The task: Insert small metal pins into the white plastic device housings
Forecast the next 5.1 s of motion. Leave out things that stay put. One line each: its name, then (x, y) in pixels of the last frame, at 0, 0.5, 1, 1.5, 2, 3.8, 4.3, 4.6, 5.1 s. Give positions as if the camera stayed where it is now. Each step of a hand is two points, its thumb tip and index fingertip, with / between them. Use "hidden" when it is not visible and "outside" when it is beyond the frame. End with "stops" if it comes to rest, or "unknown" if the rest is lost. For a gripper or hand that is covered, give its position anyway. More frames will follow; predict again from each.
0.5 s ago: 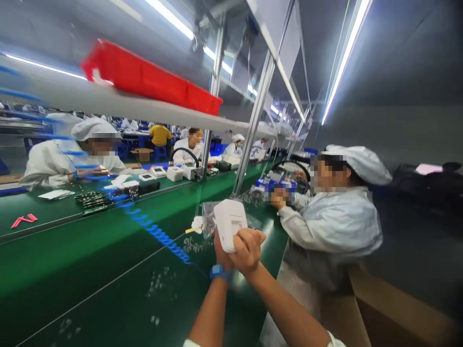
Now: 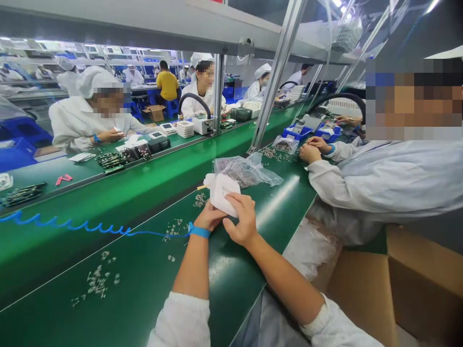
white plastic device housing: (224, 194) (231, 215) (184, 287) (181, 290) (184, 296) (177, 296) (181, 290) stops
left hand: (230, 210)/(228, 193) (214, 204)/(228, 199) (176, 271)/(197, 254) (175, 274)/(200, 259) (187, 285)/(205, 270) unknown
right hand: (225, 218)/(225, 200) (233, 222)/(226, 219) (195, 273)/(188, 276) (195, 271)/(187, 275) (198, 275)/(191, 275) (191, 272)/(187, 278) (192, 266)/(189, 274) (193, 263)/(190, 272) (193, 270)/(186, 277)

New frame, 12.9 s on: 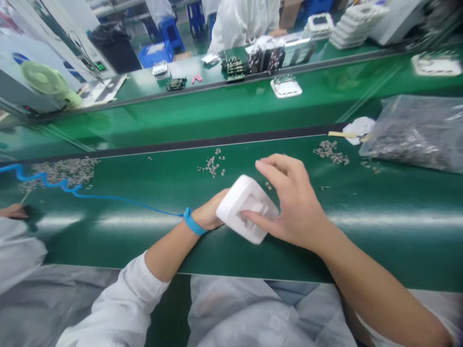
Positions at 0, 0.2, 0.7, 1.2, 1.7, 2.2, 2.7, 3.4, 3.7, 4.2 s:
white plastic device housing: (247, 209) (252, 218) (241, 172) (243, 180) (240, 182) (242, 187) (240, 187) (236, 179) (235, 178) (244, 179)
right hand: (247, 207)/(247, 174) (258, 193)/(260, 158) (259, 171)/(274, 168) (262, 177)/(254, 177) (257, 176)/(248, 177) (257, 177)/(254, 180) (256, 179)/(254, 183) (298, 162)/(297, 164) (296, 172)/(297, 174) (262, 193)/(278, 169)

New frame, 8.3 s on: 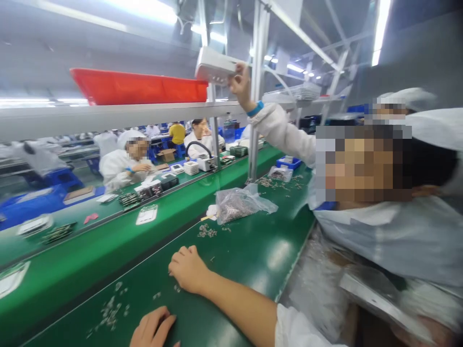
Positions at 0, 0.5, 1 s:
left hand: (180, 334)/(181, 318) (185, 345)/(180, 324) (157, 327)/(148, 309)

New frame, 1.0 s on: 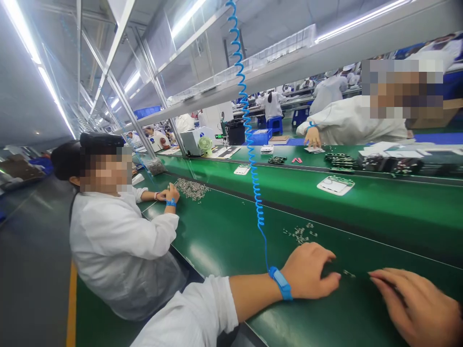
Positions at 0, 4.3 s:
right hand: (374, 281)/(369, 280) (349, 272)/(364, 285)

